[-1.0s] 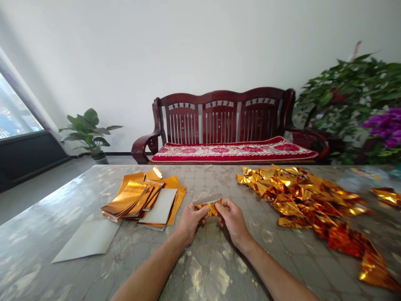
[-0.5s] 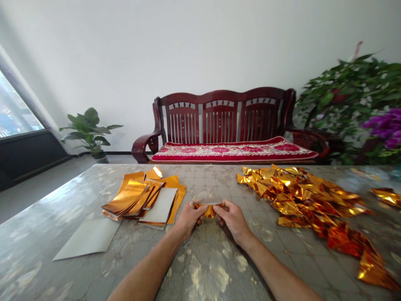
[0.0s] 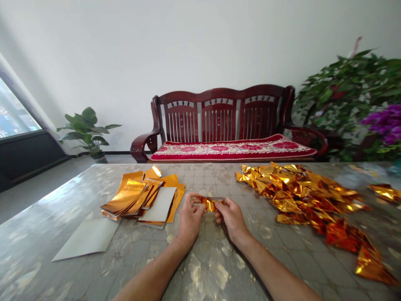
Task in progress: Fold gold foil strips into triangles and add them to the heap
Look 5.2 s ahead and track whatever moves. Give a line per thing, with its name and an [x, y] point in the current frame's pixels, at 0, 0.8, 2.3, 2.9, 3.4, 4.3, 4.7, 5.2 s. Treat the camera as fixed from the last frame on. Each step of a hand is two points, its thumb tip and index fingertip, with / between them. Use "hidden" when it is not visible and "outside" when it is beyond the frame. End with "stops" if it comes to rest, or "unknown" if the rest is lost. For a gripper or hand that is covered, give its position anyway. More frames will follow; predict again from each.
left hand: [206, 204]/[199, 197] [210, 209]/[210, 209] [202, 196]/[197, 194] [206, 199]/[202, 202] [207, 202]/[203, 201] [198, 204]/[204, 206] [204, 206]/[202, 204] [209, 204]/[207, 210]
right hand: [215, 200]/[218, 205] [215, 199]/[217, 204] [212, 201]/[214, 204] [212, 201]/[216, 206] [216, 203]/[218, 201] [217, 200]/[217, 205] [218, 203]/[213, 198] [215, 202]/[212, 197]

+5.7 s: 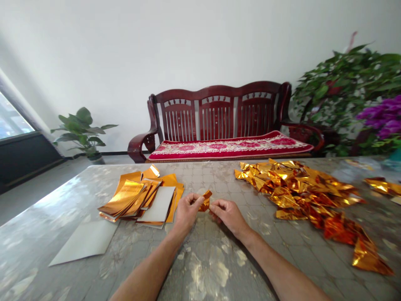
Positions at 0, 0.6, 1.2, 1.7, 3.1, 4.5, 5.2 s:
gold foil piece: [206, 201] [207, 203] [209, 205] [208, 201] [202, 204] [210, 210] [206, 201]
left hand: [205, 197]/[203, 204] [207, 198]/[203, 205] [208, 201]/[206, 208] [204, 201]/[205, 205] [195, 194]/[196, 198] [206, 201]/[206, 200] [199, 197]/[198, 198]
right hand: [209, 205]/[210, 211] [210, 206]/[213, 213] [213, 198]/[213, 198] [210, 203]/[215, 204] [211, 208]/[208, 207] [215, 205]/[215, 211] [217, 200]/[215, 195]

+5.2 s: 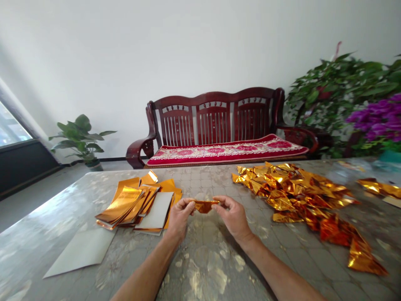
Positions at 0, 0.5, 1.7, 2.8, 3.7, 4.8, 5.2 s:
gold foil piece: [204, 206] [203, 206] [206, 209] [208, 215] [207, 213] stops
left hand: [196, 202]/[196, 203] [196, 202]/[195, 204] [198, 205]/[196, 206] [197, 214]/[199, 215] [198, 212]/[203, 217] [203, 215]/[209, 216] [206, 216]/[211, 216]
right hand: [214, 205]/[213, 199] [215, 204]/[212, 202] [217, 205]/[214, 207] [220, 211]/[209, 210] [219, 215]/[209, 218] [215, 213]/[209, 217] [214, 214]/[210, 216]

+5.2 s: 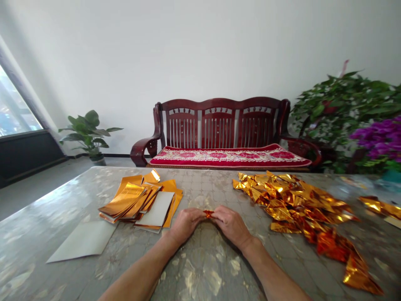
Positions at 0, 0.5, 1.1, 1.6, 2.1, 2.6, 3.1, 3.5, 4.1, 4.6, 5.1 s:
left hand: [205, 218]/[210, 218] [205, 217]/[210, 217] [206, 218]/[210, 219] [205, 217]/[208, 220] [205, 217]/[208, 220] [203, 218]/[206, 222] [198, 217]/[208, 215] [201, 217]/[207, 218] [197, 212]/[199, 206] [198, 212]/[200, 207] [200, 210]/[204, 209]
right hand: [213, 217]/[209, 219] [213, 216]/[208, 218] [214, 214]/[209, 215] [213, 215]/[208, 217] [212, 216]/[207, 217] [211, 216]/[207, 219] [215, 214]/[205, 214] [214, 215]/[204, 215] [221, 219]/[206, 212] [217, 218]/[208, 216] [223, 214]/[213, 213]

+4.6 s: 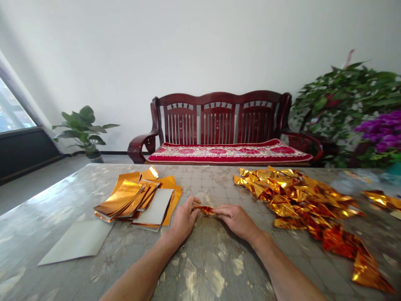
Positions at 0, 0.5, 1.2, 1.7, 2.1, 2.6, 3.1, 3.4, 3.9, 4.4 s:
left hand: [198, 209]/[200, 204] [200, 207]/[205, 206] [198, 210]/[202, 211] [197, 210]/[200, 212] [203, 210]/[206, 209] [205, 213]/[212, 206] [205, 213]/[213, 207] [205, 213]/[213, 207] [205, 204]/[205, 206] [203, 210]/[205, 202]
right hand: [218, 215]/[209, 213] [224, 210]/[214, 210] [222, 212]/[213, 213] [221, 208]/[214, 211] [220, 207]/[213, 211] [213, 206]/[211, 207] [215, 207]/[212, 209] [215, 207]/[213, 210] [227, 205]/[219, 199] [221, 207]/[217, 209]

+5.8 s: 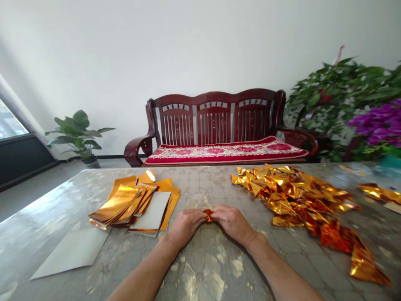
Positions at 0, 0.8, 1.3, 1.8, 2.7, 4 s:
left hand: [207, 219]/[212, 219] [206, 219]/[209, 221] [203, 219]/[207, 225] [202, 219]/[206, 223] [199, 212]/[206, 211] [204, 205]/[203, 211]
right hand: [215, 215]/[207, 220] [210, 219]/[208, 223] [209, 219]/[207, 223] [211, 217]/[207, 222] [219, 210]/[206, 209] [212, 212]/[206, 211]

